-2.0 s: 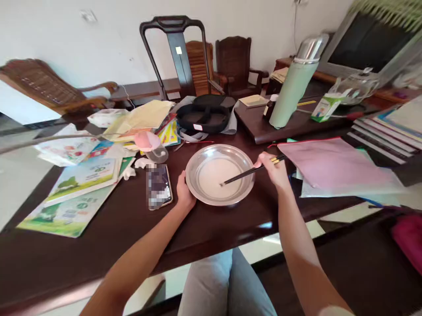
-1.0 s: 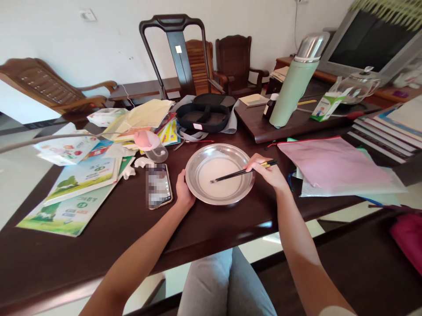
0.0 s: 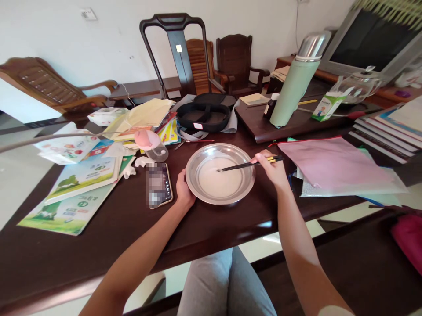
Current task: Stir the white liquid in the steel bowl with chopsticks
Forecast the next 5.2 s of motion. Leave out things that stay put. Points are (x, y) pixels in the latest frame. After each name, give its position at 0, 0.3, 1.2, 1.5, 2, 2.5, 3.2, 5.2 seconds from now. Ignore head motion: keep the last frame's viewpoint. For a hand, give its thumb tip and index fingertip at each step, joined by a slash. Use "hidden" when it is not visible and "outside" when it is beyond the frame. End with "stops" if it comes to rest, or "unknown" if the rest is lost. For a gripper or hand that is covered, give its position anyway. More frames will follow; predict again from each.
pair of black chopsticks with gold bands: (252, 164) (247, 170) (249, 170) (260, 164) (260, 165) (259, 166) (248, 166) (257, 162)
right hand: (256, 154)/(252, 165) (252, 158)/(249, 169) (253, 157)/(250, 169) (265, 149)/(259, 164) (265, 149)/(259, 164) (263, 149)/(258, 165) (250, 158)/(247, 166) (261, 149)/(257, 163)

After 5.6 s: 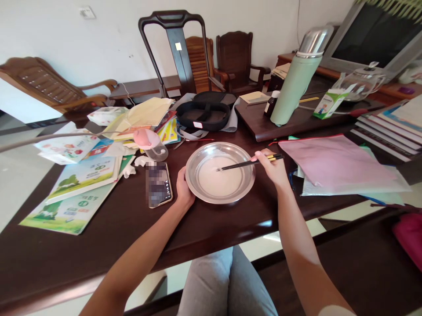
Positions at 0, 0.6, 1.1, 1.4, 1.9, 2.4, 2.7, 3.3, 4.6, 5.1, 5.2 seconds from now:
right hand: (256, 152)/(252, 163) (265, 146)/(260, 162) (263, 147)/(259, 163) (252, 154)/(248, 164) (253, 155)/(249, 165) (252, 154)/(249, 165) (264, 146)/(260, 162) (259, 151)/(256, 165) (256, 153)/(251, 162) (250, 157)/(246, 165) (260, 149)/(255, 163)

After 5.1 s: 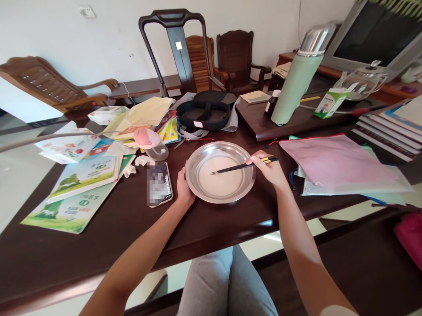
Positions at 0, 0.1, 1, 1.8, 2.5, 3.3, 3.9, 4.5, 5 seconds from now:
pair of black chopsticks with gold bands: (247, 165) (256, 162) (246, 169) (260, 164) (247, 170) (259, 161) (263, 163) (260, 165) (259, 166)
right hand: (250, 156)/(246, 165) (260, 149)/(256, 162) (250, 158)/(247, 167) (265, 147)/(262, 164) (250, 160)/(247, 170) (264, 146)/(258, 161) (269, 145)/(261, 162) (264, 147)/(259, 163) (262, 148)/(259, 164)

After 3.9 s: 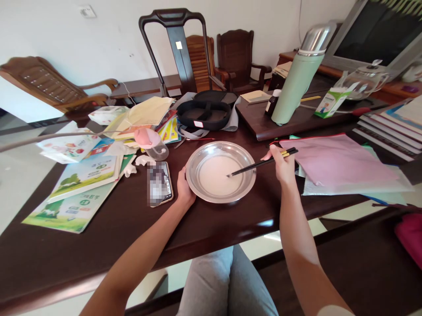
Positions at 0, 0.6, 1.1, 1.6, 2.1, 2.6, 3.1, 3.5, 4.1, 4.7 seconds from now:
pair of black chopsticks with gold bands: (263, 162) (260, 164) (259, 165) (257, 164) (260, 163) (263, 162) (263, 162) (257, 161) (259, 164) (246, 168)
right hand: (269, 145)/(262, 162) (265, 147)/(260, 163) (263, 148)/(259, 164) (261, 149)/(257, 164) (264, 146)/(260, 163) (268, 144)/(262, 161) (268, 145)/(262, 162) (262, 148)/(256, 161) (264, 149)/(259, 165) (250, 158)/(249, 168)

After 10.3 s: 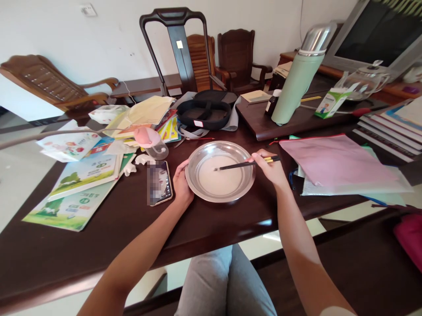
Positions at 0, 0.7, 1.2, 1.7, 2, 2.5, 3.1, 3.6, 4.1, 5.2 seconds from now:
pair of black chopsticks with gold bands: (250, 163) (259, 166) (256, 165) (259, 164) (252, 163) (256, 162) (259, 163) (258, 164) (259, 165) (250, 168)
right hand: (253, 153)/(250, 163) (259, 150)/(258, 164) (258, 150)/(256, 164) (261, 149)/(258, 163) (256, 151)/(254, 163) (259, 148)/(257, 161) (262, 147)/(260, 163) (260, 148)/(259, 163) (262, 148)/(260, 164) (253, 154)/(252, 166)

